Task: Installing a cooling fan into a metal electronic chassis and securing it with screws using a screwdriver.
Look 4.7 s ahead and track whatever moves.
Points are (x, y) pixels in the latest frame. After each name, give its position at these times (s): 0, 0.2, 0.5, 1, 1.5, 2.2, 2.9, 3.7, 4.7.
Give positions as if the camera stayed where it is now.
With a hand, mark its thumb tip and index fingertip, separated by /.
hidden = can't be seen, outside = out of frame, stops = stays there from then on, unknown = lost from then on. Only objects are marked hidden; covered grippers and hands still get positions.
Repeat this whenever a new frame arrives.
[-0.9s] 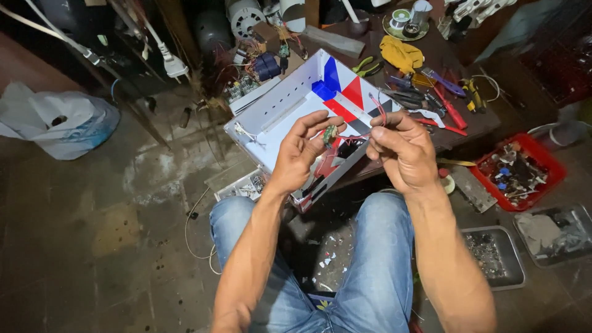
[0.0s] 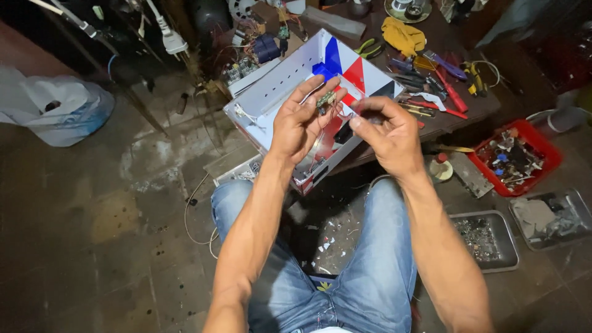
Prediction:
small green circuit board with red wires: (326, 100) (330, 105) (331, 107) (329, 113) (321, 119) (311, 122) (322, 119) (329, 121) (339, 124)
left hand: (316, 100)/(322, 79) (321, 107)/(325, 81) (324, 111)/(330, 87) (322, 119)/(338, 100) (318, 121)/(327, 105) (312, 120)/(317, 111) (331, 123)/(320, 112) (328, 127)/(321, 116) (330, 129)/(330, 123)
right hand: (353, 120)/(357, 104) (349, 122)/(351, 102) (354, 104)/(351, 98) (349, 98)/(341, 91) (336, 123)/(333, 120) (325, 124)/(326, 130) (348, 121)/(374, 83) (345, 128)/(342, 76) (347, 109)/(342, 75)

